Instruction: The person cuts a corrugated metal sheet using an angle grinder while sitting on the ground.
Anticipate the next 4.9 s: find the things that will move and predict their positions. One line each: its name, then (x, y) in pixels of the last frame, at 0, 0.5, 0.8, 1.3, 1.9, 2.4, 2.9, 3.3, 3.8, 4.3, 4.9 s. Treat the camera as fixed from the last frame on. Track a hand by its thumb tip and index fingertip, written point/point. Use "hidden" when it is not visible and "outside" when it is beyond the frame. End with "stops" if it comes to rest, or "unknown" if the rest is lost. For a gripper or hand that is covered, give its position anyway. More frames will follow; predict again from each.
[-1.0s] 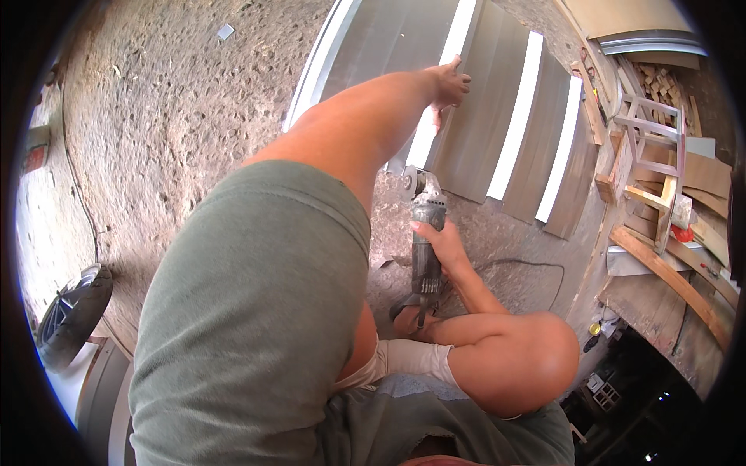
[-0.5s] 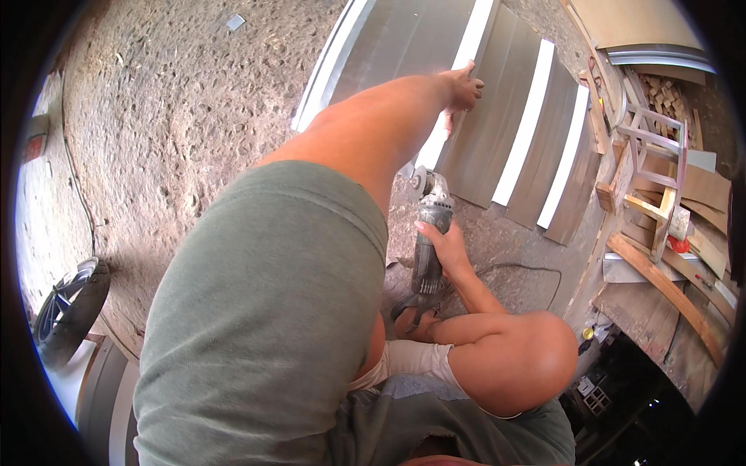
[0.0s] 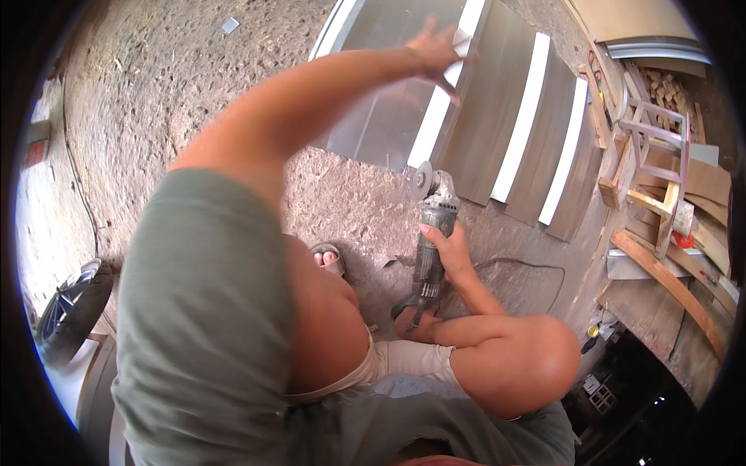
angle grinder: (435, 232) (437, 227) (441, 226) (443, 234) (433, 233) (433, 233) (431, 233) (430, 233) (441, 236) (475, 218) (498, 218)
corrugated metal sheet: (466, 105) (466, 105) (470, 102) (481, 114) (478, 111) (474, 107) (471, 105) (469, 102) (460, 95) stops
left hand: (448, 96)/(463, 56) (326, 70)/(283, 56) (334, 72)/(287, 61) (374, 48)/(357, 53) (390, 51)/(372, 50) (389, 52)/(374, 51) (387, 51)/(370, 49) (381, 50)/(365, 50) (342, 55)/(329, 60) (385, 118)/(394, 99) (454, 222)/(426, 204)
right hand: (422, 226)/(431, 216) (427, 221)/(430, 212) (432, 220)/(433, 212) (434, 229)/(436, 221) (422, 232)/(424, 222) (422, 230)/(423, 223) (421, 230)/(421, 226) (420, 228)/(420, 227) (435, 231)/(435, 222) (480, 210)/(459, 208) (506, 213)/(487, 210)

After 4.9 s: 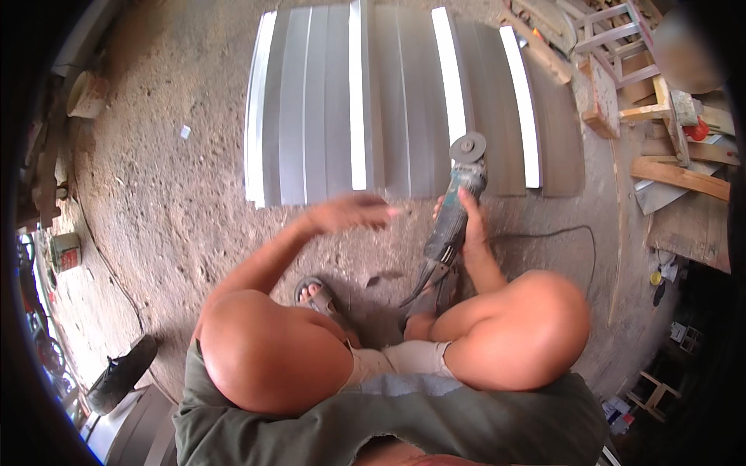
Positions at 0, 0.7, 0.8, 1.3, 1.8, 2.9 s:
angle grinder: (458, 200) (466, 196) (489, 209) (557, 287) (545, 296) (555, 300)
corrugated metal sheet: (406, 105) (406, 105) (406, 105) (406, 105) (406, 105) (425, 115)
left hand: (399, 220)/(387, 215) (432, 262)/(429, 232) (409, 260)/(412, 235) (236, 193)/(241, 207) (265, 218)/(273, 225) (282, 207)/(291, 205)
right hand: (464, 192)/(449, 197) (452, 198)/(453, 198) (474, 207)/(477, 207) (555, 277)/(552, 281) (551, 287)/(540, 294) (509, 203)/(501, 210)

